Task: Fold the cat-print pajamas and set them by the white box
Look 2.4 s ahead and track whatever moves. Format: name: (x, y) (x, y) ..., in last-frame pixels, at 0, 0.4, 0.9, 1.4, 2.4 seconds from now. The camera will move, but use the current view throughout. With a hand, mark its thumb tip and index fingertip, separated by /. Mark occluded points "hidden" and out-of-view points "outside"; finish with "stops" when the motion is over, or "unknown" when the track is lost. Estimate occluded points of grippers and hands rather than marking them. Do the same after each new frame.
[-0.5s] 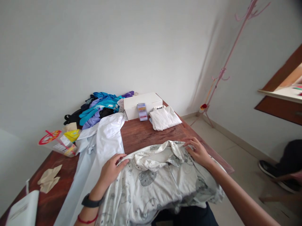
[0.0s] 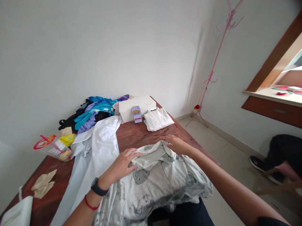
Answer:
left hand: (135, 166)/(142, 155) (131, 159)/(137, 159) (134, 150)/(129, 157) (145, 155)/(143, 142) (136, 131)/(131, 141)
right hand: (169, 146)/(159, 139) (162, 140)/(161, 142) (164, 128)/(164, 129) (161, 131)/(161, 127) (161, 132)/(163, 135)

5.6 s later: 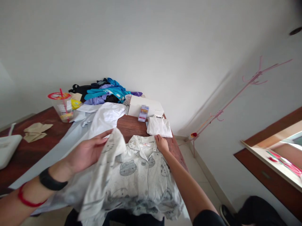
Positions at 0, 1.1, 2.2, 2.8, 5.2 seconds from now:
white cat-print pajama top: (133, 177) (138, 174) (142, 172) (145, 171) (143, 176)
left hand: (104, 139)/(112, 132) (125, 156)/(129, 157) (128, 156)/(131, 157) (144, 207)/(154, 193) (123, 173)/(126, 165)
right hand: (156, 136)/(156, 139) (141, 172)/(139, 167) (147, 166)/(150, 172) (174, 142)/(173, 141) (171, 154)/(173, 160)

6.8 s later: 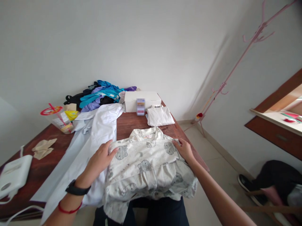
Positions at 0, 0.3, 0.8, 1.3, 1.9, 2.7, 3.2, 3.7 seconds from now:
white cat-print pajama top: (149, 168) (149, 167) (148, 168) (149, 167) (148, 167) (146, 165) (150, 167) (155, 169)
left hand: (117, 148)/(113, 141) (118, 145)/(114, 138) (120, 146)/(118, 142) (115, 142)/(111, 145) (122, 149)/(115, 137) (109, 149)/(113, 143) (159, 156)/(161, 146) (159, 160)/(162, 147)
right hand: (174, 141)/(176, 146) (175, 139)/(176, 144) (179, 132)/(175, 136) (176, 138)/(177, 144) (173, 143)/(177, 143) (172, 140)/(174, 141) (189, 171)/(192, 173) (207, 146)/(209, 149)

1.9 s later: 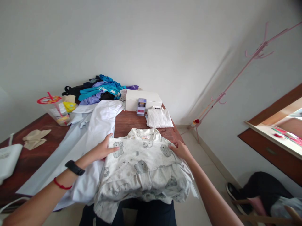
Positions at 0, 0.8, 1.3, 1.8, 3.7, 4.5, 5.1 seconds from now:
white cat-print pajama top: (143, 168) (141, 165) (145, 168) (150, 170) (138, 167) (138, 172) (139, 174)
left hand: (119, 147)/(113, 134) (105, 146)/(110, 140) (155, 158)/(158, 148) (156, 161)/(160, 149) (162, 178)/(164, 180) (110, 156)/(95, 142) (123, 161)/(122, 144)
right hand: (170, 146)/(174, 146) (169, 142)/(171, 144) (184, 175)/(187, 177) (204, 152)/(205, 155) (157, 145)/(153, 141) (160, 145)/(155, 139) (156, 147)/(153, 144)

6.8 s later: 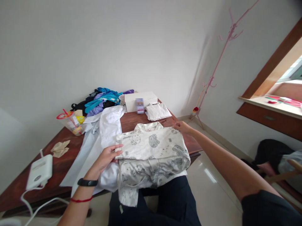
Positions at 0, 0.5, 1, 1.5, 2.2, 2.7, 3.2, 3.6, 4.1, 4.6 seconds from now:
left hand: (124, 152)/(124, 145) (125, 149)/(123, 142) (128, 135)/(126, 129) (131, 123)/(129, 116) (122, 140)/(122, 138) (128, 146)/(128, 141) (125, 149)/(128, 140) (124, 144)/(121, 134) unknown
right hand: (171, 127)/(175, 129) (176, 128)/(176, 127) (149, 194)/(144, 188) (133, 173)/(131, 155) (168, 149)/(168, 138) (170, 150)/(170, 138) (169, 152)/(166, 142) (177, 167)/(170, 158) (179, 133)/(179, 131) (176, 135)/(175, 128)

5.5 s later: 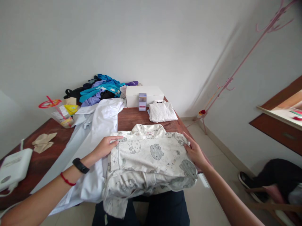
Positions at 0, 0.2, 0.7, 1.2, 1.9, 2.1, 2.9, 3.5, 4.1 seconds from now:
white cat-print pajama top: (150, 163) (149, 161) (138, 149) (140, 154) (142, 159) (143, 159) (144, 166) (145, 165) (149, 164)
left hand: (122, 141)/(124, 138) (119, 135)/(120, 130) (105, 123)/(105, 120) (104, 136)/(100, 126) (104, 200)/(107, 180) (107, 206)/(107, 178) (115, 200)/(119, 178) (99, 167)/(114, 156) (107, 137)/(112, 140)
right hand: (183, 143)/(183, 133) (180, 136)/(179, 129) (168, 117)/(167, 110) (167, 132)/(166, 123) (129, 185)/(122, 181) (130, 176)/(126, 173) (115, 220)/(123, 212) (132, 202)/(133, 207) (145, 199)/(152, 196)

